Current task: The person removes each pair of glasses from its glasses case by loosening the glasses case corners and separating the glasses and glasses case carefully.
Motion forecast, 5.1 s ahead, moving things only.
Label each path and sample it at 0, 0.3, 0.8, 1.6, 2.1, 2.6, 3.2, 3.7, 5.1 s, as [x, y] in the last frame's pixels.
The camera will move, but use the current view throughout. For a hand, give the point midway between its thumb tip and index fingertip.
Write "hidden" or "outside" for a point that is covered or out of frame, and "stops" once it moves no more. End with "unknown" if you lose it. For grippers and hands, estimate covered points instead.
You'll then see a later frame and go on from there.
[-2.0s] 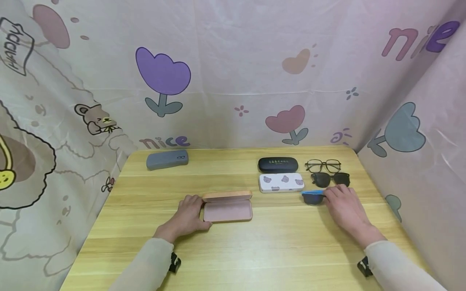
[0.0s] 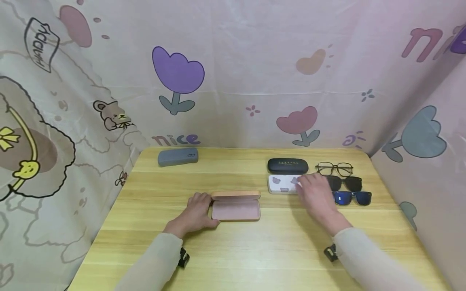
orange glasses case: [236, 206] [236, 206] [236, 206] [236, 208] [236, 209] [235, 208] [235, 208] [235, 208] [238, 188]
left hand: [212, 213] [212, 213] [212, 214] [211, 212] [211, 213] [212, 212] [213, 213] [212, 211] [224, 204]
right hand: [293, 184] [259, 187] [246, 193] [247, 198] [247, 200] [247, 207] [247, 216] [244, 220] [245, 202]

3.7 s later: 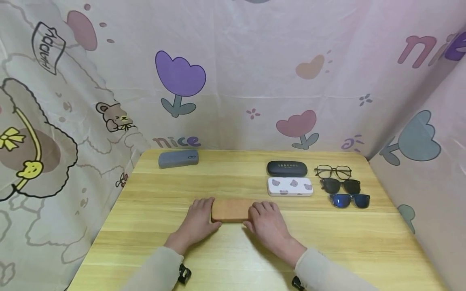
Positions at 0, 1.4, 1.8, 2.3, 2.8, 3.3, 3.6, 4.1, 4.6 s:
orange glasses case: [234, 209] [238, 190] [240, 178] [242, 169] stops
left hand: [212, 213] [224, 206] [226, 191] [229, 180] [223, 176] [183, 158] [175, 159] [176, 165] unknown
right hand: [244, 222] [245, 203] [246, 188] [248, 178] [245, 177] unknown

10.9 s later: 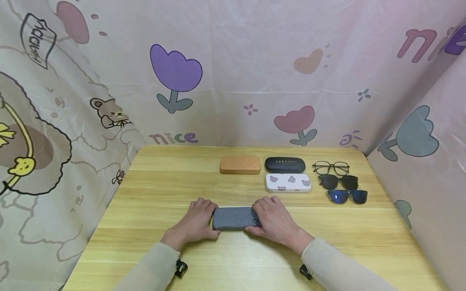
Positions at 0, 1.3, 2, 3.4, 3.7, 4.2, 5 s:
thin gold wire-frame glasses: hidden [238, 218] [238, 218] [235, 218] [235, 218] [242, 215] [310, 214]
right hand: [245, 221] [250, 205] [240, 217] [236, 217] [236, 218] [245, 217] [313, 210]

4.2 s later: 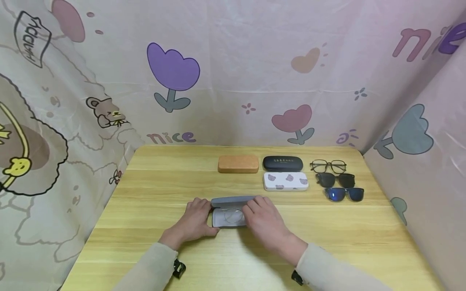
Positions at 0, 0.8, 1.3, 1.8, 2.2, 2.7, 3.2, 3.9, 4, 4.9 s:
thin gold wire-frame glasses: [240, 213] [308, 212] [336, 209] [350, 209] stops
right hand: [244, 216] [311, 208] [339, 208] [350, 204] [350, 203] [313, 195] [259, 194] [249, 202] [249, 203] [250, 207]

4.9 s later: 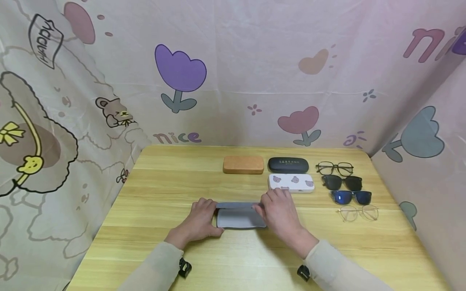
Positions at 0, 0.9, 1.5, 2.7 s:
left hand: [215, 222] [216, 221] [217, 222] [227, 236]
right hand: [255, 208] [255, 212] [254, 221] [254, 231]

